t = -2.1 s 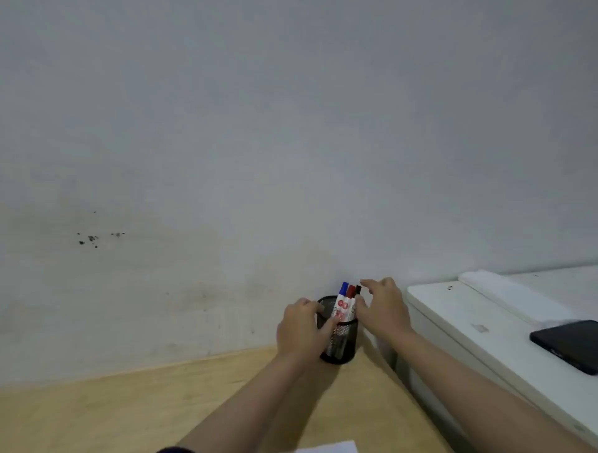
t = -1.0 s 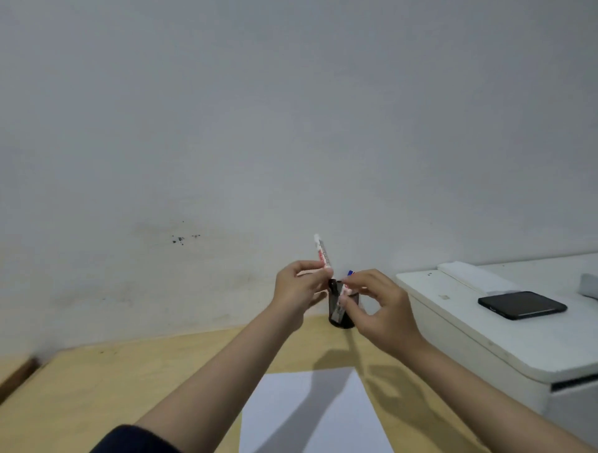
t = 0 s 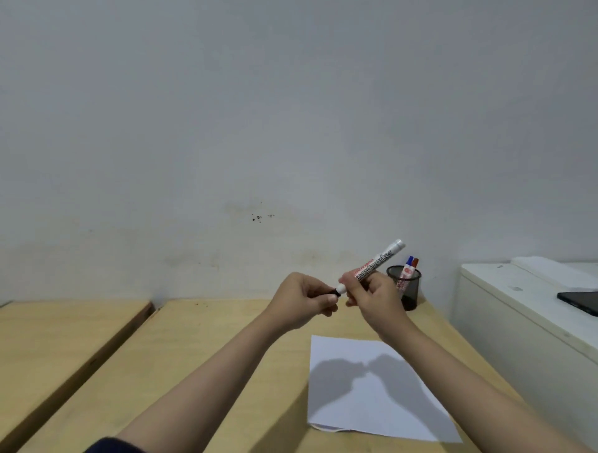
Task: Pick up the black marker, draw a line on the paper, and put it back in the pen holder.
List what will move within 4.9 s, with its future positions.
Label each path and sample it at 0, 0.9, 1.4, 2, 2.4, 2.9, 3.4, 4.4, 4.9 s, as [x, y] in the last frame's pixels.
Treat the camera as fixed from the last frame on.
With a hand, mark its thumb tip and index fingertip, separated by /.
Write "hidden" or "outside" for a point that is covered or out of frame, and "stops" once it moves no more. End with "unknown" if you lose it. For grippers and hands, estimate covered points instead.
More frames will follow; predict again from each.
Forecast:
black marker with white barrel: [368, 269] [345, 289] [342, 303] [345, 320] [338, 328] [335, 330] [342, 326] [343, 310] [353, 310]
black marker cap: [333, 293] [280, 321] [284, 333] [284, 331] [284, 331] [284, 331] [284, 331] [293, 313] [310, 314]
left hand: [332, 299]/[336, 298] [279, 324]/[280, 321] [280, 339]/[282, 321] [316, 368]/[315, 356] [316, 370]/[312, 356] [321, 371]/[312, 358] [321, 372]/[312, 358] [293, 321]/[295, 310] [309, 319]/[313, 312]
right hand: [344, 275]/[340, 284] [326, 294]/[323, 299] [323, 308]/[323, 313] [321, 319]/[326, 323] [317, 326]/[320, 333] [315, 329]/[318, 335] [320, 323]/[322, 328] [322, 307]/[320, 308] [328, 312]/[324, 309]

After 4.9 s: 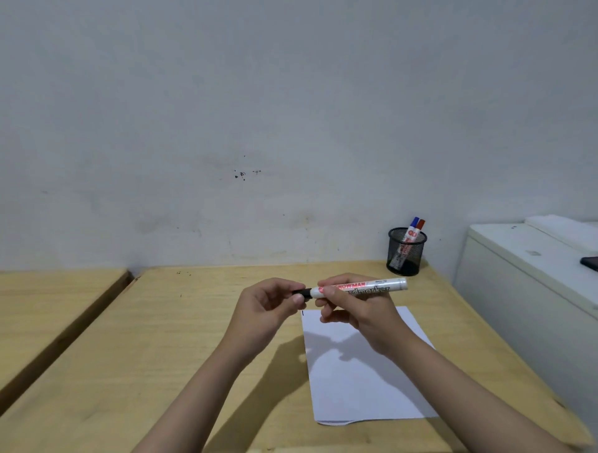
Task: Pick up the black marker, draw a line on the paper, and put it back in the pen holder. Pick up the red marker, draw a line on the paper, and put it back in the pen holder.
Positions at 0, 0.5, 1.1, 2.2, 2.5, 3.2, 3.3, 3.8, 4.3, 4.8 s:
black marker with white barrel: [353, 289] [385, 283] [380, 246] [412, 246] stops
black marker cap: [302, 293] [338, 290] [370, 234] [425, 225] stops
red marker with white barrel: [410, 244] [410, 244] [410, 244] [410, 244] [411, 230] [373, 224] [373, 227] [366, 227] [380, 224] [364, 255]
red marker cap: [420, 224] [420, 224] [420, 224] [420, 224] [416, 209] [355, 254] [346, 258] [324, 250] [303, 258] [276, 304]
left hand: [301, 298]/[305, 290] [336, 293]/[340, 289] [375, 232]/[375, 233] [405, 236]/[392, 229] [405, 236]/[396, 234] [371, 228]/[375, 223] [368, 233]/[374, 226] [332, 255]/[330, 252] [301, 259]/[308, 262] [276, 309]/[281, 309]
right hand: [323, 293]/[318, 288] [360, 284]/[349, 284] [378, 252]/[373, 230] [417, 225]/[426, 226] [411, 212]/[413, 209] [389, 225]/[402, 204] [382, 214]/[387, 211] [347, 217]/[346, 229] [355, 220]/[352, 229] [339, 257]/[338, 263]

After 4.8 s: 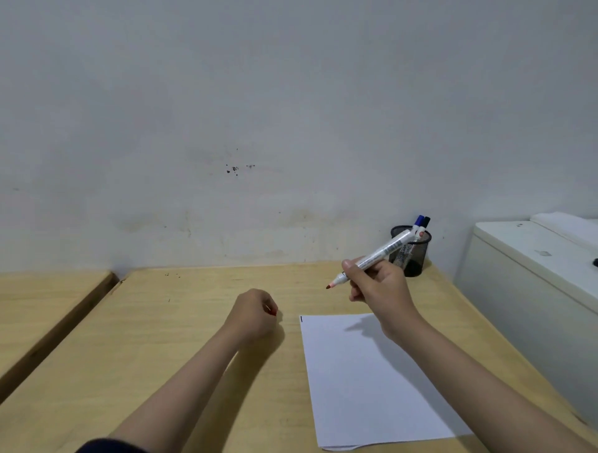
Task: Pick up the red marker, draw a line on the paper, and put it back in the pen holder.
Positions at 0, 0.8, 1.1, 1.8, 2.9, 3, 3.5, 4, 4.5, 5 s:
red marker with white barrel: [371, 260] [333, 293] [334, 301] [331, 300] [340, 288] [342, 285] [364, 276] [366, 254] [425, 253] [438, 220]
red marker cap: [273, 311] [274, 309] [274, 309] [274, 309] [279, 303] [284, 297] [311, 290] [323, 262] [412, 231] [452, 202]
left hand: [273, 316]/[278, 316] [310, 344]/[305, 326] [313, 351]/[308, 331] [311, 352]/[306, 335] [280, 307]/[280, 302] [282, 303]/[282, 297] [311, 297]/[310, 286] [325, 266]/[323, 260] [400, 237]/[395, 227] [412, 233]/[399, 227]
right hand: [344, 262]/[343, 268] [305, 289]/[316, 296] [308, 297]/[320, 304] [311, 302]/[321, 306] [311, 277]/[320, 289] [311, 274]/[321, 288] [318, 268]/[339, 283] [356, 256]/[344, 284] [414, 254]/[422, 215] [441, 210]/[456, 196]

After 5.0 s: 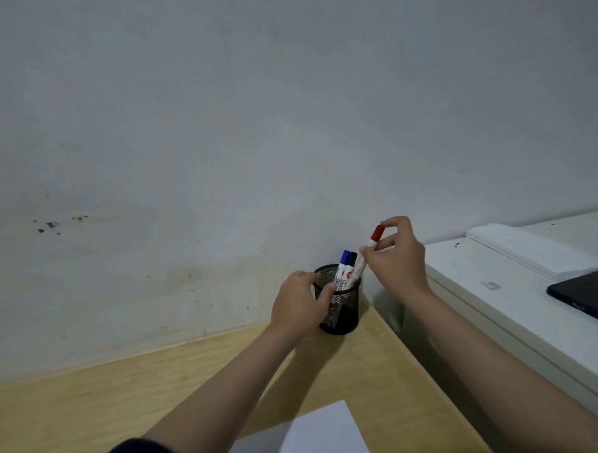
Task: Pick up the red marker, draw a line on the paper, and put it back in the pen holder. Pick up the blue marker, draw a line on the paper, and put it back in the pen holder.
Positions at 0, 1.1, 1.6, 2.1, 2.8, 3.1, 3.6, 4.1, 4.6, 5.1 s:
red marker with white barrel: [362, 262] [335, 297] stops
red marker cap: [377, 233] hidden hidden [349, 262] stops
blue marker with white barrel: [336, 284] [318, 276] [219, 308] [109, 372] [202, 369] [214, 409] [239, 418] [227, 414] [231, 422] [234, 419]
blue marker cap: [345, 257] [317, 260] [155, 405] outside outside outside outside outside stops
left hand: [333, 281]/[318, 272] [299, 262]/[316, 278] [173, 348]/[195, 331] outside outside outside outside outside outside outside
right hand: [364, 245]/[380, 225] [317, 268]/[321, 260] [219, 308]/[242, 304] outside/[8, 449] [133, 392]/[128, 413] [151, 443]/outside [168, 432]/[187, 444] [171, 425]/[190, 446] [176, 438]/outside [188, 440]/outside

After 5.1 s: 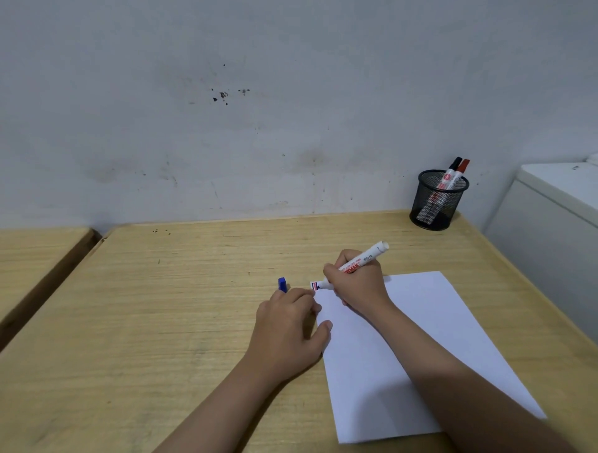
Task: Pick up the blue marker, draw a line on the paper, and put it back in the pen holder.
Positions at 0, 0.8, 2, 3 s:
blue marker with white barrel: [353, 266] [359, 255] [432, 253] [495, 143]
blue marker cap: [282, 284] [285, 281] [359, 298] [542, 101]
left hand: [329, 322]/[320, 311] [286, 284]/[285, 278] [355, 300]/[357, 289] [446, 185]/[427, 169]
right hand: [328, 268]/[337, 276] [332, 251]/[326, 253] [375, 264]/[361, 272] [518, 118]/[544, 87]

